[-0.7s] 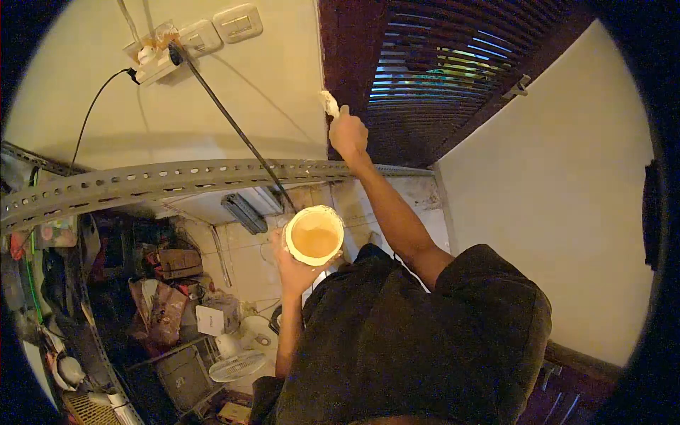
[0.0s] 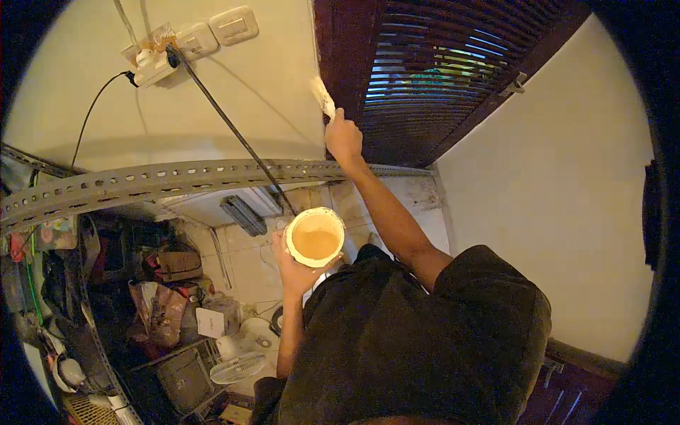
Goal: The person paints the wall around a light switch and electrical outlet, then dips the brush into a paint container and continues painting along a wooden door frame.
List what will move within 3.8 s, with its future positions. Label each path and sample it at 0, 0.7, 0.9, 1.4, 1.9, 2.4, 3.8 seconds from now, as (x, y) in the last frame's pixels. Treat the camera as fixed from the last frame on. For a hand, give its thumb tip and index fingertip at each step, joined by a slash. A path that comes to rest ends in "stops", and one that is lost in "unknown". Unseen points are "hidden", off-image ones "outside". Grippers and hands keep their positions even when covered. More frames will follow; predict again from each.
paint-covered brush: (324, 99) (325, 109) (329, 97) (323, 108) (326, 121) (322, 78) (296, 55)
round paint container: (316, 237) (311, 240) (310, 240) (308, 242) (306, 243) (304, 244) (298, 247)
left hand: (338, 255)/(305, 223) (331, 257)/(298, 226) (332, 259)/(298, 227) (329, 260)/(295, 228) (329, 262)/(297, 232) (327, 263)/(290, 230) (323, 265)/(290, 237)
right hand: (333, 122)/(340, 115) (332, 122)/(340, 118) (331, 117)/(343, 110) (329, 129)/(338, 122) (331, 133)/(338, 127) (329, 110)/(339, 100) (302, 86)/(302, 91)

